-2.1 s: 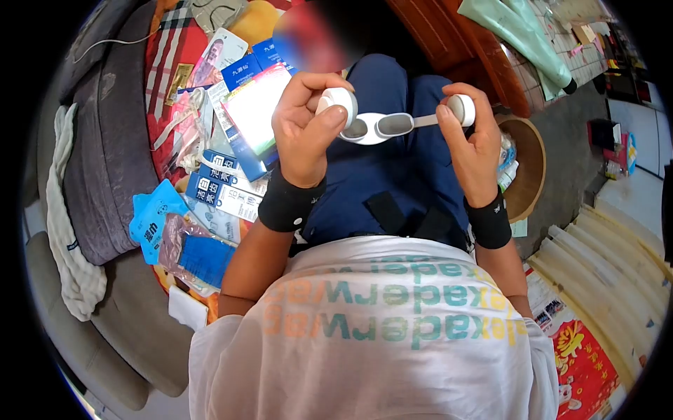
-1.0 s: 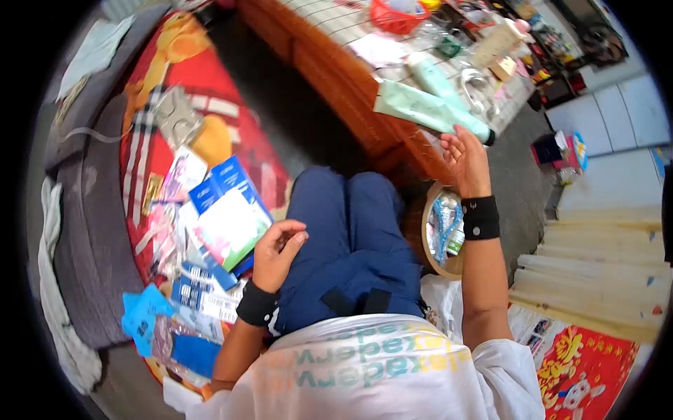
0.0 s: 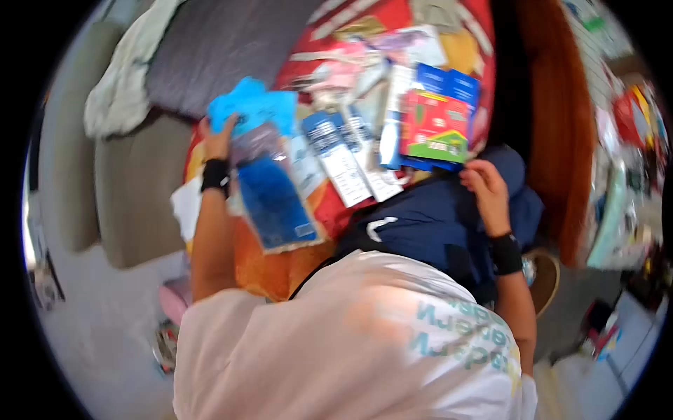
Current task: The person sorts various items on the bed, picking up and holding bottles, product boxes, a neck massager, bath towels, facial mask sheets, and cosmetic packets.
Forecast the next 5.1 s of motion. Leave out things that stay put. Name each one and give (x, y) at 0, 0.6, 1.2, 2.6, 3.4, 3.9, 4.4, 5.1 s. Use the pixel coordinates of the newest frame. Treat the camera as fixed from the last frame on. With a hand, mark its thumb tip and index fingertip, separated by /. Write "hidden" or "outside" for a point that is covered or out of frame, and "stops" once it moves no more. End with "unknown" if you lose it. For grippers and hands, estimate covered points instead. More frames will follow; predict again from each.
brown and clear pack with blue bath mitt: (273, 191) (290, 162) (353, 123) (428, 173) (386, 128) (364, 124) (358, 124) (373, 117)
blue bath towel pack with yellow pattern: (254, 118) (271, 65) outside (487, 138) (462, 144) (481, 148) (531, 202) (512, 191)
blue bath towel pack with blue-white pattern: (303, 163) (318, 132) (406, 43) (481, 200) (480, 206) (454, 100) (462, 150) (470, 155)
left hand: (235, 115)/(207, 117) (242, 74)/(225, 63) outside (391, 122)/(383, 124) (348, 90)/(349, 77) (329, 77)/(340, 77) (327, 74)/(325, 68) (464, 100)/(450, 92)
right hand: (471, 172)/(467, 168) (465, 176)/(463, 171) (504, 165)/(502, 154) (515, 156)/(509, 157) (511, 153)/(510, 147) (541, 163)/(535, 151) (551, 190)/(544, 181) (549, 177)/(539, 173)

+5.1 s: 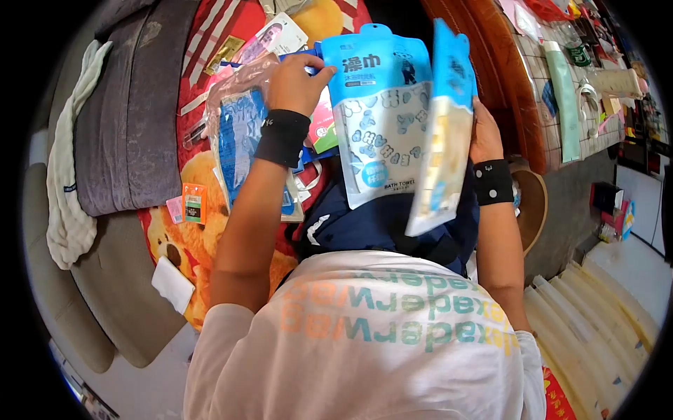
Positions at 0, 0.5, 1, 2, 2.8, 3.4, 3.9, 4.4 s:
brown and clear pack with blue bath mitt: (240, 136) (240, 136) (240, 136) (197, 158) (326, 111) (352, 119) (373, 91) (355, 124)
blue bath towel pack with yellow pattern: (445, 128) (436, 118) (446, 100) (386, 117) (418, 81) (421, 99) (405, 113) (371, 44)
blue bath towel pack with blue-white pattern: (379, 115) (387, 138) (406, 58) (361, 177) (410, 200) hidden hidden hidden
left hand: (333, 68)/(317, 68) (402, 72)/(387, 66) (430, 103)/(402, 68) (193, 177)/(193, 162) (296, 122)/(299, 95) (320, 115)/(299, 95) (365, 150)/(342, 95) (412, 157)/(403, 129)
right hand: (475, 96)/(462, 97) (484, 92)/(472, 87) (475, 148)/(470, 128) (425, 132)/(424, 120) (412, 131)/(410, 115) (427, 126)/(410, 120) (418, 134)/(410, 122) (422, 137)/(411, 125)

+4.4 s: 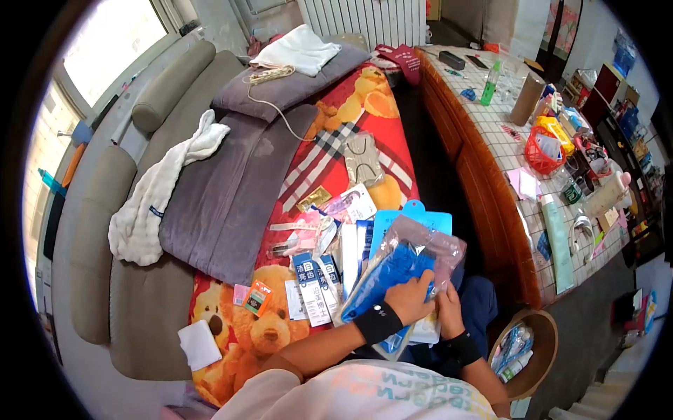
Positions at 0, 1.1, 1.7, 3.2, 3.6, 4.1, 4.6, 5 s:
brown and clear pack with blue bath mitt: (400, 275) (447, 278) (439, 284) (446, 283) (443, 282) (447, 287) (440, 285) (485, 267)
blue bath towel pack with yellow pattern: (415, 226) (454, 224) (449, 232) (455, 213) (447, 212) (452, 214) (411, 283) (476, 263)
blue bath towel pack with blue-white pattern: hidden hidden hidden hidden hidden hidden (399, 285) (462, 264)
left hand: (430, 299)/(427, 281) (414, 293)/(413, 255) (413, 291)/(398, 266) (424, 250)/(422, 233) (419, 242)/(423, 233) (418, 243)/(426, 235) (381, 280)/(382, 264) (424, 271)/(431, 261)
right hand: (438, 288)/(433, 280) (461, 296)/(471, 280) (444, 306)/(453, 291) (459, 319)/(462, 308) (464, 314)/(461, 307) (466, 316)/(465, 303) (451, 314)/(450, 302) (481, 308)/(471, 300)

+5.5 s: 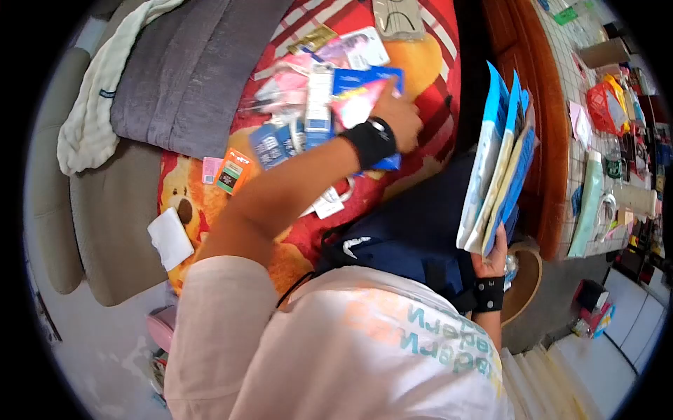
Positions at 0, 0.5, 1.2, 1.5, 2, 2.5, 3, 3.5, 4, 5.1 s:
brown and clear pack with blue bath mitt: (512, 176) (518, 171) (528, 165) (512, 162) (489, 154) (487, 153) (468, 113) (472, 144) (467, 145) (459, 149)
blue bath towel pack with yellow pattern: (498, 163) (504, 161) (513, 147) (495, 142) (465, 136) (464, 138) (450, 107) (453, 134) (444, 133) (429, 134)
blue bath towel pack with blue-white pattern: (482, 157) (487, 154) (496, 138) (477, 134) (445, 133) (444, 138) (429, 106) (434, 134) (425, 132) (408, 134)
red and green box: (360, 107) (330, 114) (343, 147) stops
dark blue box with runner logo: (349, 84) (333, 86) (345, 100) stops
dark blue box with runner logo: (387, 86) (374, 95) (375, 122) stops
blue and white toothpaste box: (269, 149) (269, 149) (269, 149) (269, 149) (269, 149) (269, 149) (269, 149) (269, 149) (250, 176) (280, 133)
blue and white toothpaste box: (294, 136) (294, 136) (294, 136) (294, 136) (294, 136) (294, 136) (294, 136) (294, 136) (322, 148) (307, 146)
blue and white toothpaste box: (319, 105) (301, 99) (342, 103) stops
grey face mask in clear wrapper: hidden (389, 123) (383, 87) (384, 107) (395, 13) stops
small orange and green sachet: (232, 171) (232, 171) (232, 171) (232, 171) (232, 171) (232, 171) (232, 171) (232, 171) (265, 137) (267, 111)
left hand: (406, 138)/(407, 130) (371, 149)/(373, 141) (396, 147)/(392, 144) (361, 90)/(362, 91) (375, 10)/(369, 5) (381, 23)/(374, 18) (186, 242)/(174, 243) (233, 207)/(217, 205) (276, 141)/(266, 132) (254, 78)/(249, 74)
right hand: (500, 224)/(491, 208) (505, 219)/(495, 205) (518, 206)/(510, 192) (508, 201)/(501, 191) (494, 196)/(489, 183) (491, 191)/(486, 180) (482, 165)/(469, 159) (481, 190)/(470, 184) (475, 191)/(467, 180) (470, 191)/(467, 176)

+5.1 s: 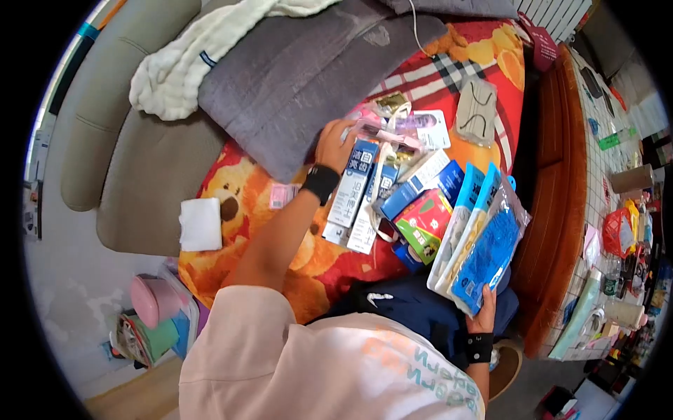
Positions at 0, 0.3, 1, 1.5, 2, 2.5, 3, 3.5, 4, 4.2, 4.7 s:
brown and clear pack with blue bath mitt: (489, 250) (489, 248) (488, 247) (492, 253) (508, 257) (505, 260) (507, 260) (507, 258) (501, 255) (502, 257) (507, 258)
blue bath towel pack with yellow pattern: (470, 231) (466, 227) (465, 226) (470, 231) (496, 240) (493, 241) (494, 242) (493, 239) (482, 236) (486, 238) (494, 241)
blue bath towel pack with blue-white pattern: (453, 226) (450, 222) (449, 224) (455, 228) (479, 233) (475, 234) (478, 234) (475, 233) (465, 229) (469, 230) (477, 233)
red and green box: (425, 224) (425, 224) (425, 224) (425, 224) (425, 224) (437, 267) (437, 254) (394, 159) (399, 167) stops
blue and white toothpaste box: (413, 185) (413, 185) (413, 185) (413, 185) (413, 185) (413, 185) (413, 185) (413, 185) (425, 173) (417, 167) (424, 143)
grey-purple cushion: (300, 89) (309, 73) (313, 29) (310, 59) (321, 103) stops
left hand: (354, 131)/(350, 124) (255, 139)/(244, 142) (232, 10)/(247, 11) (250, 83)/(266, 85) (387, 188)/(380, 169) (428, 264)/(438, 239) (421, 242)/(416, 218) (364, 147)/(366, 144) (421, 209)/(424, 189) (408, 196)/(412, 183) (417, 161)/(419, 155)

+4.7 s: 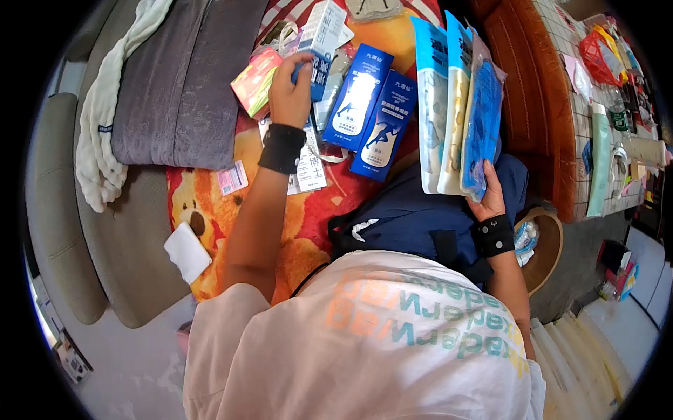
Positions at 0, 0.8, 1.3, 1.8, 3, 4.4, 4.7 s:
brown and clear pack with blue bath mitt: (484, 118) (484, 115) (480, 116) (481, 118) (475, 120) (467, 148) (508, 166)
blue bath towel pack with yellow pattern: (457, 105) (460, 108) (455, 106) (453, 107) (446, 112) (509, 62) (564, 92)
blue bath towel pack with blue-white pattern: (432, 105) (437, 105) (431, 108) (427, 109) (420, 114) hidden hidden
red and green box: (257, 82) (257, 82) (257, 82) (257, 82) (271, 60) (270, 68) (270, 68)
blue and white toothpaste box: (273, 136) (272, 138) (274, 126) (271, 135) (274, 152) (274, 152) hidden
blue and white toothpaste box: (309, 155) (301, 142) (306, 134) (298, 156) (301, 173) hidden hidden
blue and white toothpaste box: (319, 47) (333, 47) (333, 47) (333, 47) (333, 47) hidden hidden
left hand: (308, 67)/(308, 60) (312, 150)/(283, 130) (325, 134)/(281, 109) (308, 154)/(276, 130) (282, 71)/(269, 55) (432, 121)/(419, 86) (482, 137)/(470, 95)
right hand: (486, 161)/(472, 151) (487, 162)/(473, 153) (486, 164)/(472, 154) (485, 166)/(474, 152) (482, 164)/(471, 149) (491, 203)/(494, 171) (515, 221)/(524, 194)

